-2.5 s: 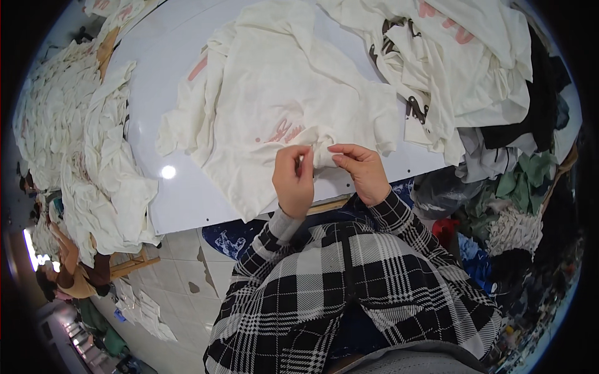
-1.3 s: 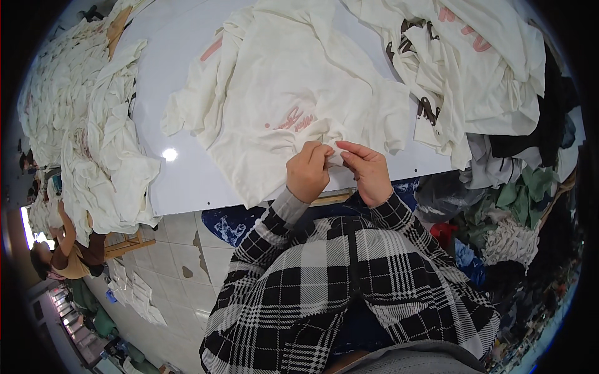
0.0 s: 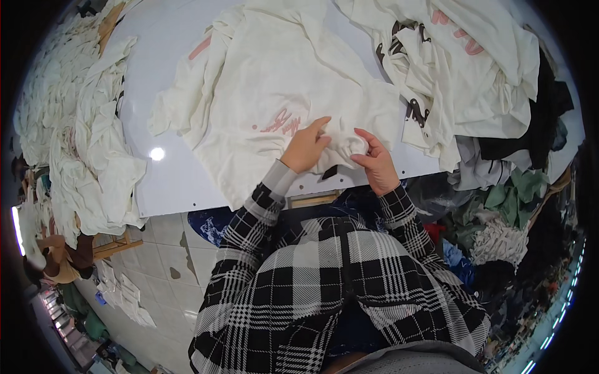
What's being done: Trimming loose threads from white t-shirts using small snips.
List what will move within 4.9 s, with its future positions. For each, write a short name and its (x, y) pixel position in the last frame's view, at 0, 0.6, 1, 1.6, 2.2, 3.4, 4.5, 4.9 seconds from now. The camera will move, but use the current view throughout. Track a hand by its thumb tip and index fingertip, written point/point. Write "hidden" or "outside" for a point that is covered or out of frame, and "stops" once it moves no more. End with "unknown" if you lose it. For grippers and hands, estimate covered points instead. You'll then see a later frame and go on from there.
white t-shirt with pink lettering: (283, 93) (282, 90) (283, 91) (287, 84) (285, 83) (284, 81) (285, 74) (298, 86)
small thread snips: hidden hidden (283, 126) (269, 141) (287, 129) (292, 126) (266, 135) (257, 138)
left hand: (328, 135)/(327, 120) (324, 135)/(315, 123) (298, 136)/(286, 134) (276, 122)/(285, 127) (289, 109)/(298, 113) (315, 123)/(306, 120) (270, 117)/(271, 117) (266, 157)/(262, 151)
right hand: (356, 152)/(355, 130) (368, 135)/(358, 130) (370, 128)/(358, 124) (379, 117)/(372, 115) (328, 141)/(329, 136) (347, 124)/(345, 124) (348, 111)/(335, 110) (353, 153)/(354, 146)

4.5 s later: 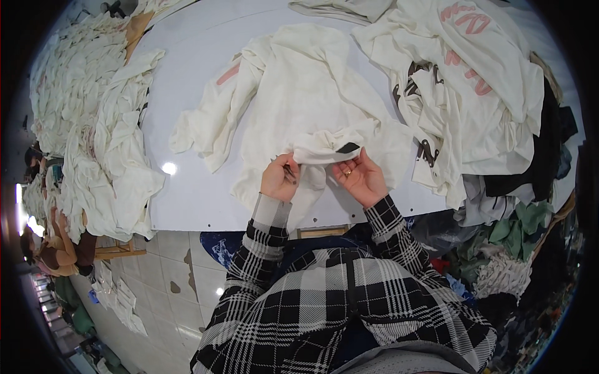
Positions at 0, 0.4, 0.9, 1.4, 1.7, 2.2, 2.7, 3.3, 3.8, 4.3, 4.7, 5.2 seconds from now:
white t-shirt with pink lettering: (307, 112) (318, 125) (309, 132) (305, 134) (310, 131) (307, 133) (309, 135) (298, 132) (296, 139) (297, 133) stops
small thread snips: (285, 168) (276, 171) (265, 175) (251, 179) (317, 179) hidden hidden (347, 339) (331, 338) (369, 182) (374, 181) (377, 179)
left hand: (290, 152)/(291, 152) (283, 189)/(280, 184) (240, 189)/(237, 182) (269, 176)/(265, 169) (333, 179)/(333, 174) (377, 182)/(377, 178) (379, 180)/(374, 180) (389, 351)/(390, 360) (388, 332)/(395, 344) (372, 195)/(370, 171) (374, 192)/(369, 176) (376, 189)/(371, 173)
right hand: (363, 151)/(351, 150) (365, 190)/(366, 184) (402, 145)/(402, 147) (390, 136)/(398, 135) (390, 164)/(398, 148) (376, 193)/(395, 171) (375, 187)/(378, 169) (382, 179)/(379, 178) (393, 172)/(390, 169) (398, 169)/(393, 171) (395, 172)/(390, 174) (402, 168)/(398, 172)

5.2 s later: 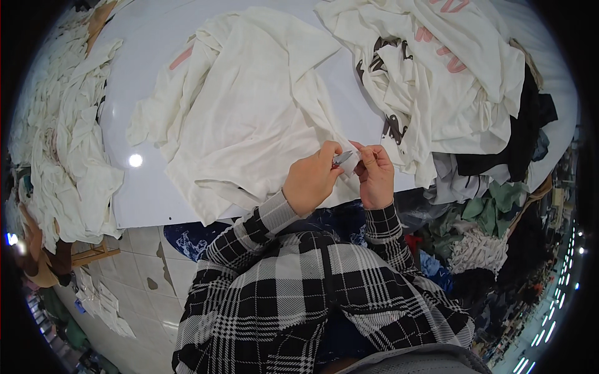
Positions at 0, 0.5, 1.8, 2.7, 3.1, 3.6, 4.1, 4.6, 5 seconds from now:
white t-shirt with pink lettering: (251, 112) (249, 113) (267, 115) (241, 115) (239, 113) (228, 119) stops
small thread snips: (341, 159) (344, 156) hidden hidden hidden hidden (246, 147) (257, 136) (280, 162)
left hand: (340, 169)/(334, 153) (343, 166)/(338, 150) (326, 145)/(326, 139) (295, 144)/(297, 142) (272, 108)/(273, 101) (281, 167)/(276, 145) (269, 143)/(272, 146) (274, 142)/(269, 123) (285, 176)/(275, 152)
right hand: (368, 147)/(364, 151) (368, 148)/(364, 150) (365, 142)/(360, 136) (311, 145)/(305, 136) (328, 155)/(317, 146) (290, 152)/(280, 135) (297, 148)/(295, 125) (296, 144)/(290, 143) (305, 135)/(302, 141)

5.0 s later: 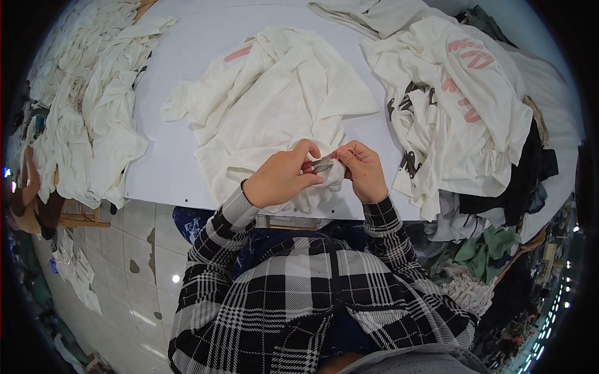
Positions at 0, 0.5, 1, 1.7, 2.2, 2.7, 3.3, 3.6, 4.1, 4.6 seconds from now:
small thread snips: (316, 166) (318, 167) (318, 173) (311, 164) (308, 174) (305, 170) (302, 165) (287, 167) (307, 167) (301, 165)
left hand: (319, 180)/(314, 157) (320, 180)/(312, 158) (321, 185)/(314, 166) (333, 180)/(328, 155) (321, 190)/(322, 151) (326, 138)/(318, 115) (311, 163)/(303, 155) (304, 166)/(301, 157) (315, 177)/(301, 158) (312, 174)/(303, 155)
right hand: (341, 149)/(336, 155) (337, 150)/(333, 157) (329, 159)/(328, 166) (377, 217)/(372, 214) (328, 162)/(320, 149) (351, 177)/(341, 164) (319, 167)/(321, 147) (327, 162)/(328, 143) (325, 167)/(328, 145) (326, 168)/(328, 146)

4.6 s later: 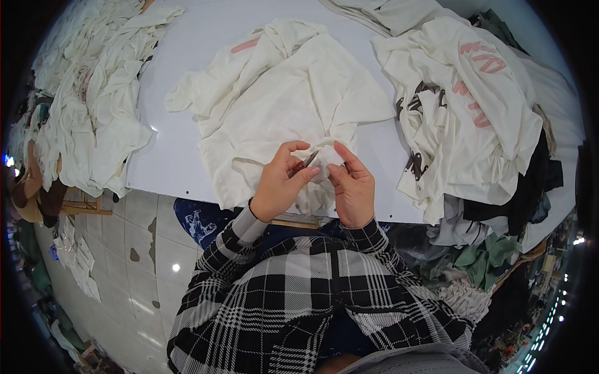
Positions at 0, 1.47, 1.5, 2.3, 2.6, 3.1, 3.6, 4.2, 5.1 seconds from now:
white t-shirt with pink lettering: (288, 114) (294, 115) (295, 115) (293, 128) (292, 127) (289, 125) (292, 123) (288, 127) (286, 129)
small thread snips: (305, 163) (310, 179) (312, 183) (278, 190) (269, 193) (266, 183) (263, 173) hidden hidden
left hand: (316, 172)/(308, 152) (314, 166)/(318, 160) (312, 171)/(317, 167) (275, 196)/(275, 185) (269, 196)/(272, 190) (250, 170)/(251, 169) (269, 177)/(269, 176) (252, 182)/(248, 170) (273, 166)/(270, 160)
right hand: (331, 166)/(334, 145) (376, 173)/(382, 162) (377, 173)/(384, 166) (410, 148)/(415, 140) (376, 179)/(382, 155) (340, 186)/(343, 175) (376, 161)/(376, 158) (372, 183)/(373, 178) (332, 157)/(322, 152)

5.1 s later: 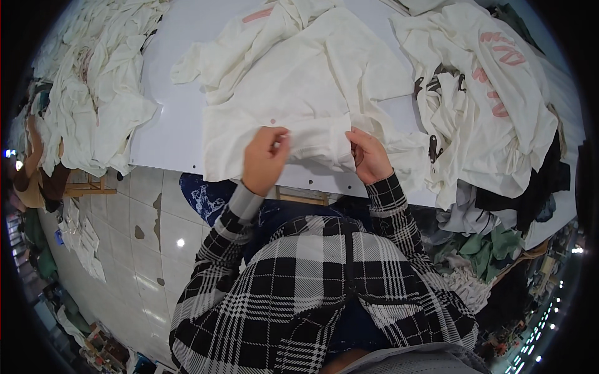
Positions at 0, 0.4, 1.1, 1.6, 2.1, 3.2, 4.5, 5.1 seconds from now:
white t-shirt with pink lettering: (301, 101) (302, 101) (307, 99) (437, 147) (418, 78) (334, 82) stops
small thread snips: hidden hidden (284, 140) (243, 129) (313, 131) (267, 137) (324, 184) (342, 144)
left hand: (287, 140)/(283, 134) (323, 142)/(314, 139) (303, 151)/(300, 131) (291, 137)/(283, 102) (336, 141)/(337, 121) (278, 138)/(277, 129) (331, 191)/(334, 189) (358, 152)/(356, 153)
right hand: (349, 133)/(338, 127) (335, 157)/(332, 141) (355, 186)/(364, 166) (394, 79)/(396, 61) outside (382, 163)/(383, 161) (375, 156)/(376, 139) (368, 161)/(372, 144)

